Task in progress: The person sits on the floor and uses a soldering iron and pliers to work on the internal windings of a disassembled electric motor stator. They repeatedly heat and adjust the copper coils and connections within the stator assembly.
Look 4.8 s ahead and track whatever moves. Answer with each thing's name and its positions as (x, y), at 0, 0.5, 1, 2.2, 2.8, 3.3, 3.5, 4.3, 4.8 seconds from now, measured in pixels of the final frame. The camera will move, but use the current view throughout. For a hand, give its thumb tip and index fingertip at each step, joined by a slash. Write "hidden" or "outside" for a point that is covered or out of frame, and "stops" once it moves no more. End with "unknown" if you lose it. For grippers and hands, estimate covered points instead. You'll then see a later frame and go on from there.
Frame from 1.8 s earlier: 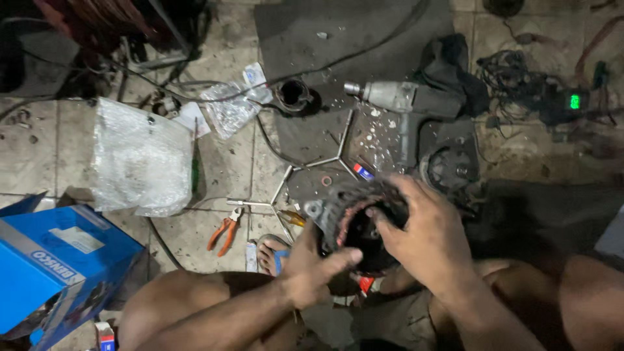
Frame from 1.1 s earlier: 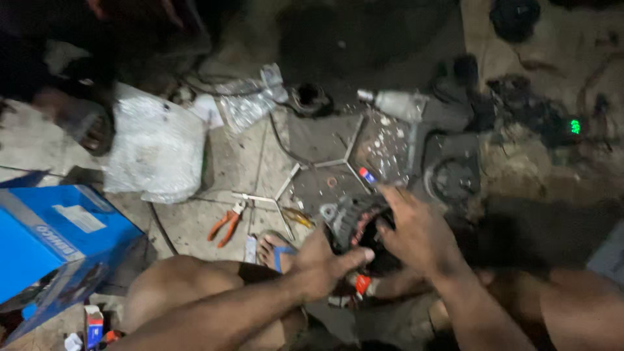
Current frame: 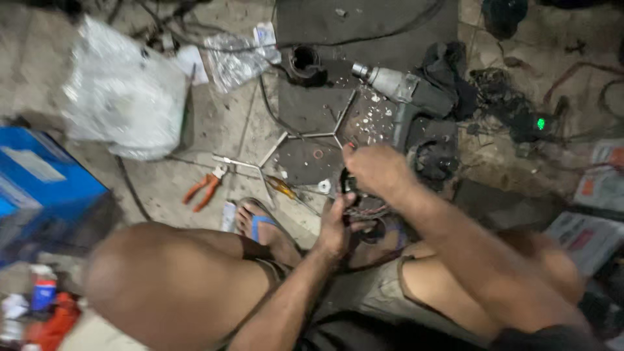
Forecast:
motor stator housing with copper windings: (363, 193) (364, 189) (352, 188) (356, 191) (366, 191) (372, 197) (371, 196) (370, 192) (339, 179)
left hand: (348, 193)/(356, 184) (350, 195)/(352, 185) (343, 195)/(339, 184) (349, 198)/(346, 187) (347, 201)/(369, 194) (348, 210)/(358, 183) (351, 212)/(354, 188) (355, 207)/(353, 187) (350, 192)/(331, 179)
right hand: (359, 174)/(353, 155) (366, 176)/(367, 144) (354, 181)/(351, 154) (347, 166)/(350, 159) (389, 184)/(398, 136) (400, 242)/(376, 152) (397, 240)/(377, 155) (393, 231)/(381, 150) (349, 154)/(365, 138)

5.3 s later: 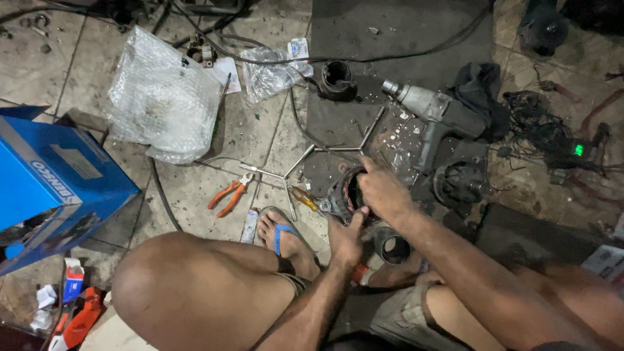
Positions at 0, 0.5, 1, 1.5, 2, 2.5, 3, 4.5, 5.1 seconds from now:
motor stator housing with copper windings: (349, 195) (353, 195) (354, 196) (353, 199) (376, 191) (378, 194) (385, 198) (335, 177) (328, 178)
left hand: (364, 209)/(342, 198) (367, 210)/(339, 203) (371, 213)/(344, 203) (371, 213)/(351, 201) (353, 209)/(365, 196) (364, 212)/(369, 194) (375, 220)/(369, 203) (306, 278)/(292, 237) (301, 165)/(296, 124)
right hand: (369, 189)/(369, 186) (371, 197)/(373, 182) (369, 190)/(370, 181) (373, 197)/(373, 189) (428, 179)/(420, 150) (394, 246)/(389, 191) (393, 216)/(385, 191) (346, 200)/(338, 196) (351, 215)/(342, 199)

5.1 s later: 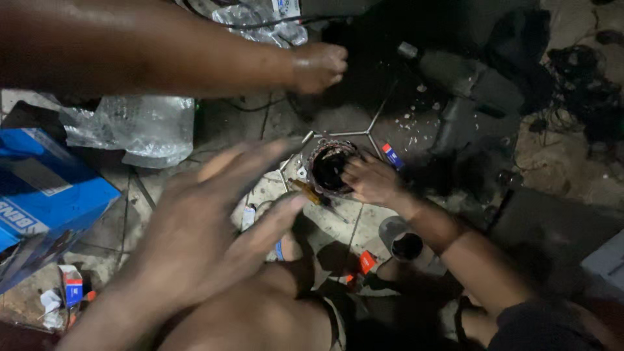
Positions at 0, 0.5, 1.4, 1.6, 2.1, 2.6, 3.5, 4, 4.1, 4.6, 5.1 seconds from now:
motor stator housing with copper windings: (331, 166) (335, 172) (328, 189) (328, 189) (328, 189) (328, 168) (325, 168) (329, 164) stops
corded soldering iron: hidden hidden hidden hidden (268, 150) (279, 190) (254, 189) (248, 166) (250, 165) (256, 166) (258, 166)
left hand: (297, 210)/(287, 146) (356, 97)/(341, 63) (330, 35)/(329, 25) (318, 55)/(304, 8) (262, 172)/(246, 157) (268, 206)/(265, 190) (249, 203)/(244, 189) (245, 188)/(237, 169) (249, 186)/(240, 167) (259, 190)/(248, 173) (259, 192)/(253, 178)
right hand: (358, 198)/(348, 180) (349, 201)/(339, 188) (553, 283)/(574, 224) (503, 268)/(509, 225) (405, 215)/(388, 195) (334, 190)/(340, 129) (324, 197)/(349, 142) (344, 202)/(371, 159) (346, 206)/(367, 170) (344, 204)/(357, 174) (356, 193)/(372, 169)

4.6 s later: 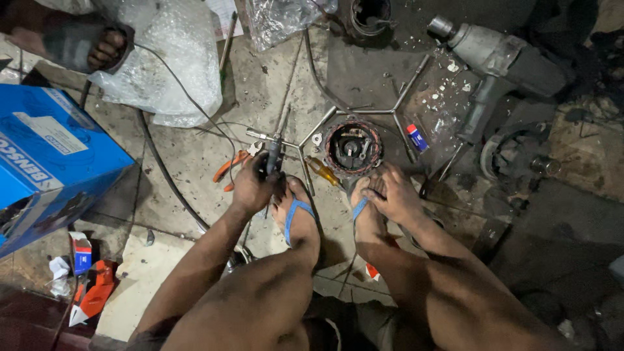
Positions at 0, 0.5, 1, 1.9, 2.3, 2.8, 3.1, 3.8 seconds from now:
corded soldering iron: (275, 148) (277, 148) (269, 167) (273, 179) (289, 140) (265, 137) (251, 164) (297, 159)
red spool of solder wire: hidden hidden (277, 79) (277, 79) (315, 88) (313, 92) (314, 94) (447, 129)
left hand: (276, 173)/(266, 156) (276, 176)/(271, 161) (267, 186)/(260, 175) (270, 193)/(264, 187) (293, 150)/(291, 140) (272, 152)/(270, 150) (258, 180)/(256, 175) (304, 174)/(294, 167)
right hand: (364, 193)/(379, 163) (377, 182)/(396, 158) (365, 120)/(372, 93) (417, 68)/(417, 57) (526, 70)/(534, 62) (321, 111)/(320, 87) (317, 111)/(317, 75) (423, 152)/(427, 146)

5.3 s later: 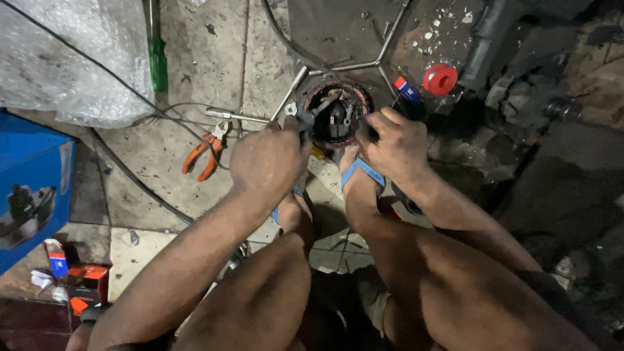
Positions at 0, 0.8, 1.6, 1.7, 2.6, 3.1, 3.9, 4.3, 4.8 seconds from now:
left hand: (306, 143)/(285, 134) (311, 143)/(288, 142) (307, 136)/(286, 144) (307, 137)/(287, 144) (298, 144)/(287, 146) (298, 148)/(285, 149) (288, 148)/(287, 147) (289, 141)/(284, 142) (288, 143)/(276, 145)
right hand: (357, 133)/(368, 124) (355, 131)/(367, 120) (355, 131)/(370, 121) (355, 131)/(369, 121) (353, 131)/(364, 117) (354, 132)/(367, 121) (355, 137)/(371, 124) (353, 126)/(366, 110) (351, 128)/(363, 117)

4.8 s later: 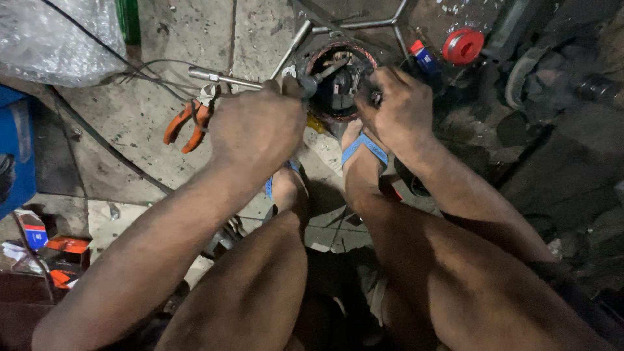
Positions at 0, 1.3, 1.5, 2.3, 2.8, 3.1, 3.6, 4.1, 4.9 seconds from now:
left hand: (286, 110)/(271, 111) (292, 113)/(277, 109) (293, 117)/(275, 105) (315, 126)/(282, 112) (308, 119)/(284, 100) (310, 117)/(284, 103) (308, 104)/(285, 105) (305, 110)/(281, 101) (306, 108)/(279, 100)
right hand: (357, 96)/(372, 83) (357, 109)/(369, 97) (359, 111)/(370, 104) (360, 93)/(373, 90) (361, 93)/(374, 86) (384, 81)/(377, 79) (365, 89)/(375, 91) (360, 92)/(373, 91) (356, 94)/(369, 86)

